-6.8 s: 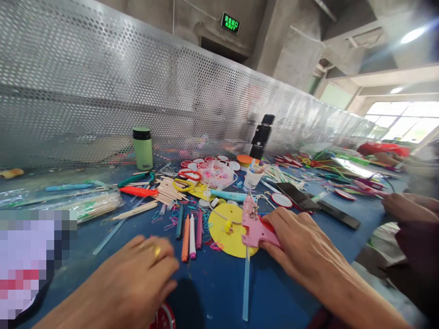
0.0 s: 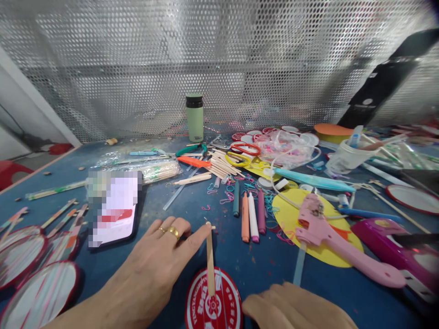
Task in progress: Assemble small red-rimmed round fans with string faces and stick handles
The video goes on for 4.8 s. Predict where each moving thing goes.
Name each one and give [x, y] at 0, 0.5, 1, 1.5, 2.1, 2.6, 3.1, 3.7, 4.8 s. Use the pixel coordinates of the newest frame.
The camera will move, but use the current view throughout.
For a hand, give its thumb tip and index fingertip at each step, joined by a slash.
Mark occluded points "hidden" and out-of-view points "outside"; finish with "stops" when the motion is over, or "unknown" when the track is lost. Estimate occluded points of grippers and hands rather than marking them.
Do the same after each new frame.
left hand: [170, 246]/[211, 226] [169, 268]/[195, 260] [186, 280]/[192, 289] [183, 284]/[190, 291] [180, 285]/[192, 294] [180, 282]/[192, 291] [181, 277]/[189, 288] [177, 274]/[184, 284] outside/[199, 272]

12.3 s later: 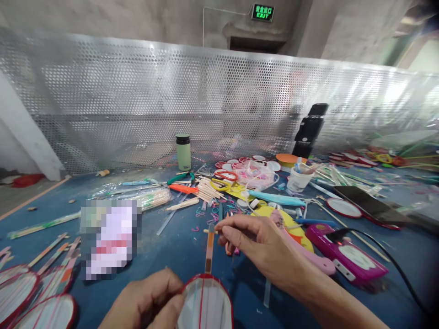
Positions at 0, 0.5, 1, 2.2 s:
red-rimmed round fan with stick handle: [205, 306] [197, 277] stops
right hand: [222, 228]/[213, 232] [209, 245]/[206, 267] [206, 254]/[197, 261] [207, 255]/[201, 260]

